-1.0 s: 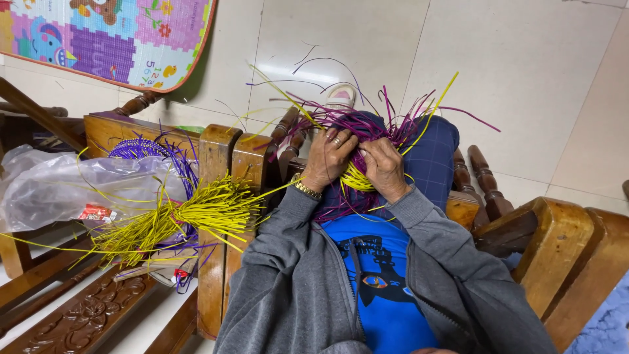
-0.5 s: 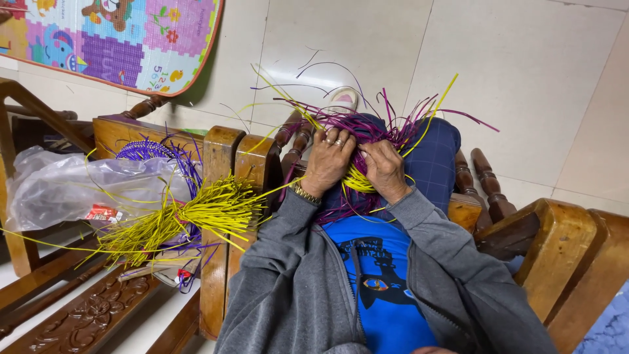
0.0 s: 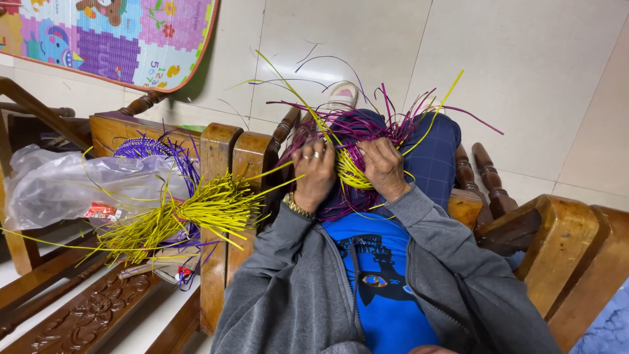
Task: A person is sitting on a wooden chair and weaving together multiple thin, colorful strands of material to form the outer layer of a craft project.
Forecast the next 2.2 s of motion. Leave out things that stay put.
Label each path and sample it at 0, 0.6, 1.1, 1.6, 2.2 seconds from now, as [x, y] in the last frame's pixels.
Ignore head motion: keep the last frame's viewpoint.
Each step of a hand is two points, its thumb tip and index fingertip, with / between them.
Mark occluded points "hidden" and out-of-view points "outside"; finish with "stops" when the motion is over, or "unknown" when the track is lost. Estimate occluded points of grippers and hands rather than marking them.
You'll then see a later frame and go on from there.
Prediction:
left hand: [328, 151]/[329, 144] [360, 144]/[357, 127] [351, 133]/[344, 127] [353, 132]/[356, 134] [355, 139]/[356, 137]

